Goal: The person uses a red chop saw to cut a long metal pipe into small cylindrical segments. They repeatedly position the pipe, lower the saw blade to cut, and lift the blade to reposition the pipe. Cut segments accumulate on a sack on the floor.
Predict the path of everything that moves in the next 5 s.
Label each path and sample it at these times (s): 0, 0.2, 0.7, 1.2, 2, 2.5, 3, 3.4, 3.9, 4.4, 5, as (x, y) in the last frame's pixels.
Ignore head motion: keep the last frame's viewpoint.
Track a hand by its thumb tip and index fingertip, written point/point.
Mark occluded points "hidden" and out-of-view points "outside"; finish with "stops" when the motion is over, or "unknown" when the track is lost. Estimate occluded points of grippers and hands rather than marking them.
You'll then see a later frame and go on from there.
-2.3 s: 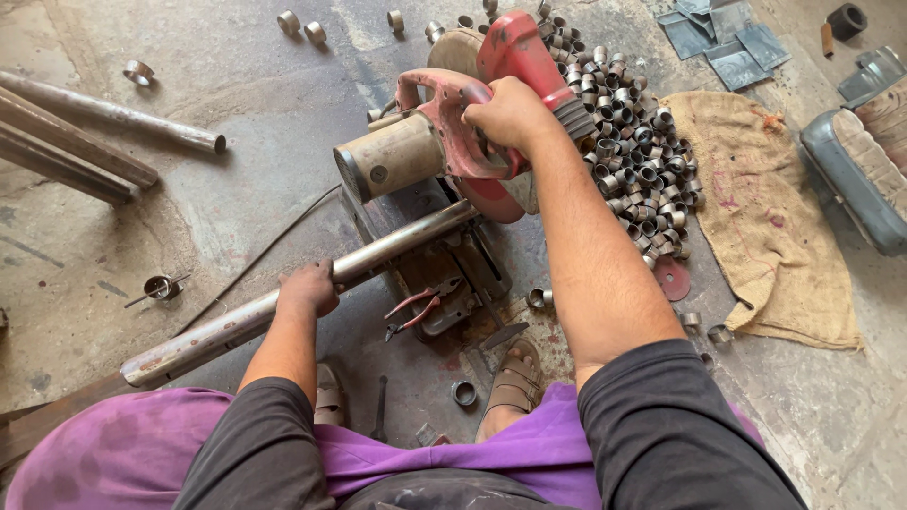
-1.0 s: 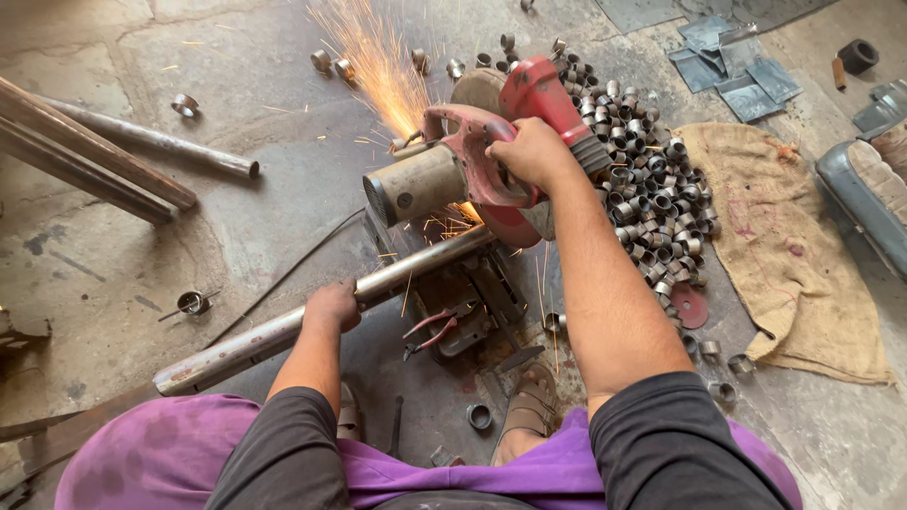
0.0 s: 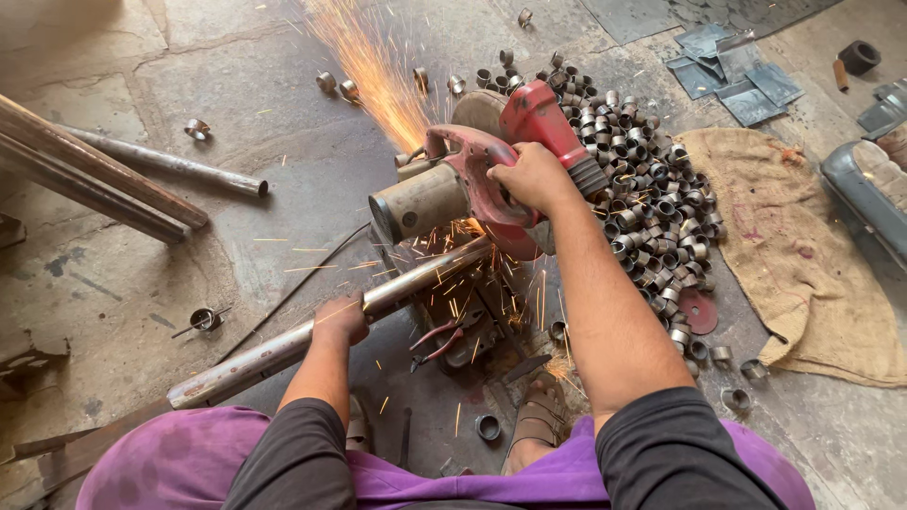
red chop saw: (483, 187) (485, 188) (486, 192) (488, 195) (490, 202) (492, 204) (493, 207) (494, 207) stops
right hand: (493, 174)/(499, 172) (494, 178)/(500, 175) (494, 184)/(502, 181) (498, 191)/(508, 188) (502, 204)/(512, 194) (504, 210)/(514, 198) (506, 215)/(516, 199) (507, 216)/(517, 199) (508, 220)/(519, 202) (509, 220)/(519, 206) (513, 229)/(520, 212)

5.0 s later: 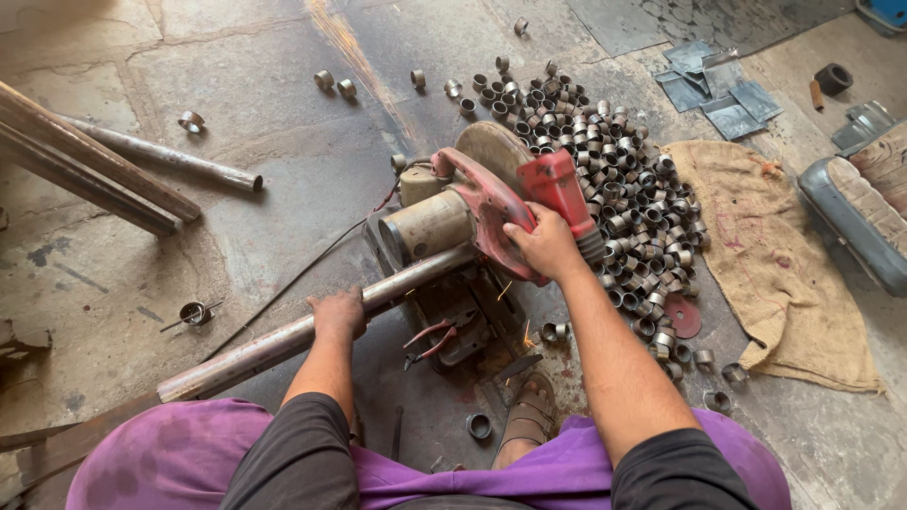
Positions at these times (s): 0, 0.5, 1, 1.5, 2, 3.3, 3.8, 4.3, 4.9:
long steel pipe: (317, 322) (310, 321) (305, 315) (300, 318) (328, 316) (321, 318) stops
red chop saw: (492, 213) (468, 168) (450, 154) (446, 155) (443, 155) (442, 160) (441, 165) (448, 173) (454, 177)
left hand: (354, 312)/(354, 293) (343, 321)/(336, 298) (340, 309)/(338, 279) (341, 309)/(345, 280) (361, 322)/(378, 300) (341, 322)/(328, 305) (348, 322)/(330, 305) stops
right hand: (507, 228)/(515, 212) (475, 147)/(480, 144) (454, 108)/(471, 114) (450, 113)/(471, 114) (450, 110)/(467, 108) (450, 119)/(472, 116) (453, 130)/(463, 131) (466, 154)/(473, 156) (470, 165)/(476, 166)

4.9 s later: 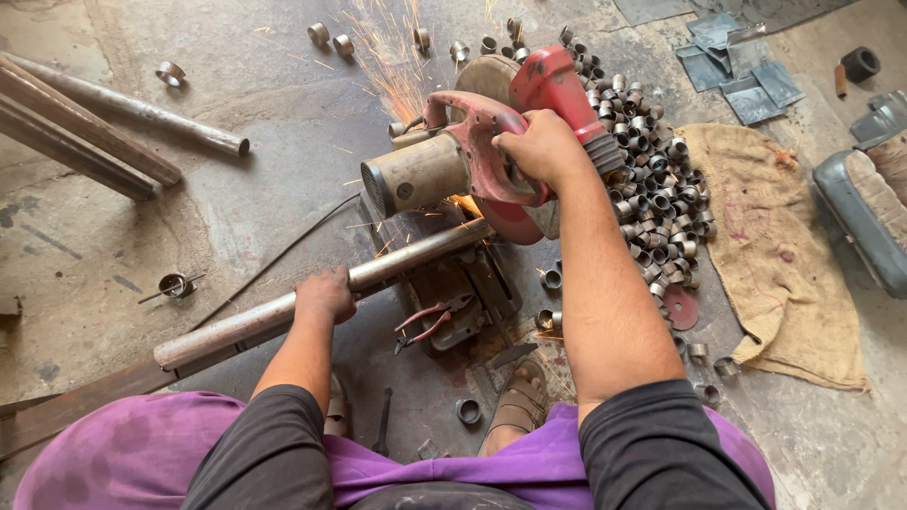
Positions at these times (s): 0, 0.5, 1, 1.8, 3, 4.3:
right hand: (498, 144)/(504, 145) (501, 143)/(507, 143) (502, 142)/(510, 140) (504, 144)/(512, 141) (503, 158)/(513, 157) (537, 154)/(557, 107)

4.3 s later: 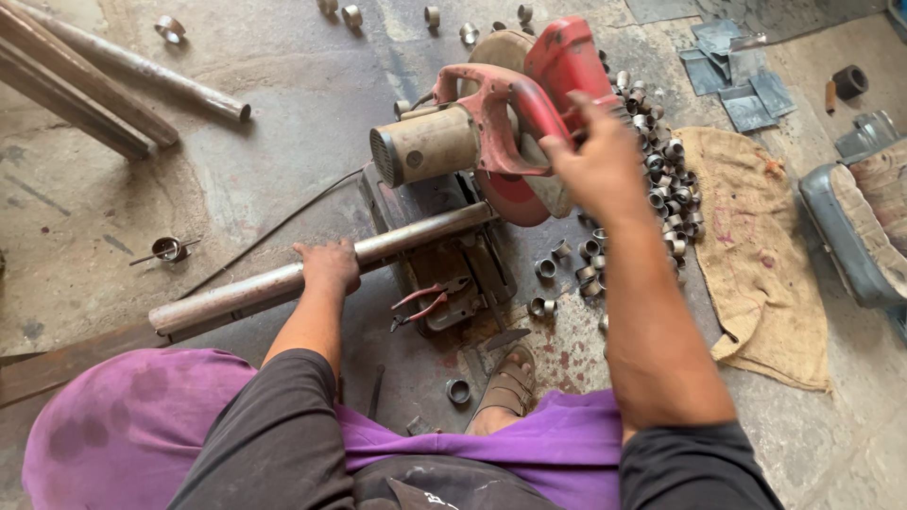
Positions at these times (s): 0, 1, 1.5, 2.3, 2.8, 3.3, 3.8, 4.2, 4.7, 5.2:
red chop saw: (489, 130) (488, 137) (488, 137) (488, 137) (489, 130) (488, 136) (491, 143) (493, 150) (494, 153) (497, 156)
right hand: (554, 143)/(578, 98) (669, 231)/(687, 212) (672, 230)/(692, 209) (651, 168)/(681, 140) (508, 109)/(538, 49) (512, 131)/(514, 125) (515, 143)/(522, 135) (518, 156)/(523, 145) (519, 162)/(526, 149) (521, 170)/(530, 155)

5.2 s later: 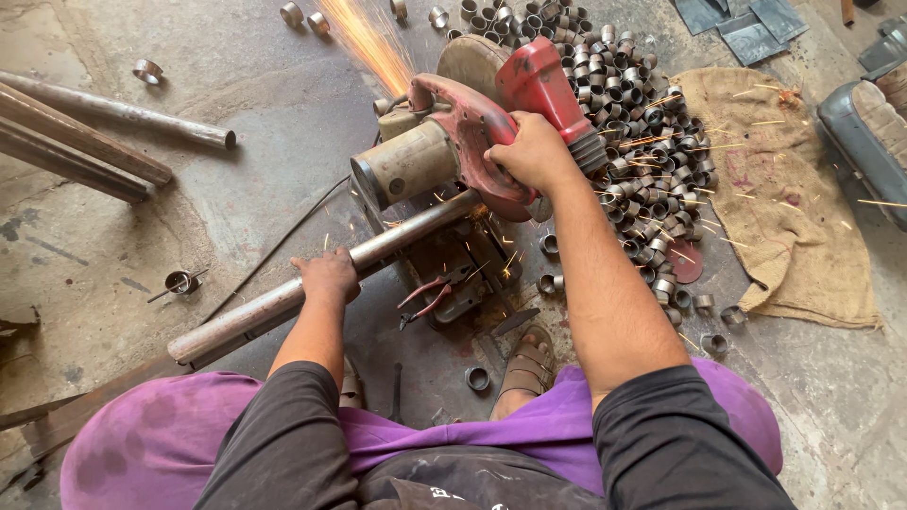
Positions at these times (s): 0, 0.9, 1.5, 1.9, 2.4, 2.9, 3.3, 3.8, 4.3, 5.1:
red chop saw: (469, 146) (475, 151) (481, 152) (481, 155) (483, 156) (483, 158) (483, 158) (486, 159) (490, 167) (446, 92)
left hand: (345, 280)/(338, 254) (347, 276)/(343, 255) (350, 275)/(346, 247) (350, 275)/(347, 249) (348, 272)/(348, 249) (349, 269)/(348, 248) (350, 272)/(348, 250) (351, 267)/(350, 246) (354, 272)/(354, 245) (334, 282)/(330, 249)
right hand: (490, 158)/(498, 140) (499, 168)/(504, 143) (500, 172)/(506, 144) (502, 177)/(507, 147) (503, 179)/(508, 151) (503, 181)/(508, 153) (504, 183)/(510, 153) (510, 186)/(513, 157) (514, 198)/(521, 166) (444, 39)/(457, 42)

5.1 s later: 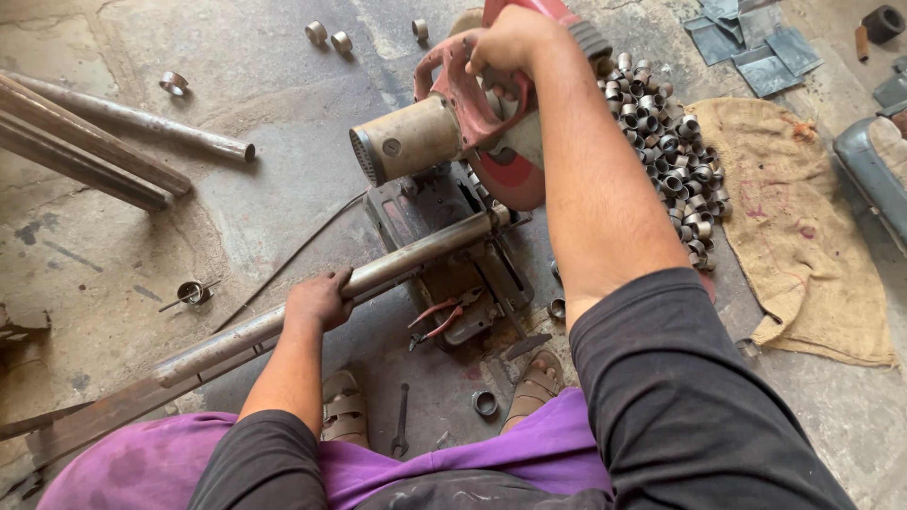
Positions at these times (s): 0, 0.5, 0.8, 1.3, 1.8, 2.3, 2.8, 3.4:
long steel pipe: (326, 297) (364, 301) (361, 297) (344, 293) stops
red chop saw: (472, 120) (459, 120) (457, 119) (453, 124) (459, 134) (463, 150) (468, 157) (471, 157)
short cut steel ring: (500, 215) (504, 246) (522, 275) (552, 292) stops
left hand: (349, 304)/(347, 270) (374, 311)/(389, 282) (373, 305)/(380, 273) (363, 297)/(363, 269) (365, 296)/(363, 271) (357, 294)/(361, 265) stops
right hand: (474, 70)/(487, 73) (463, 63)/(476, 69) (464, 66)/(475, 69) (462, 73)/(473, 72) (478, 98)/(486, 105) (484, 128)/(485, 127) (490, 145)/(491, 140) (493, 146)/(495, 137)

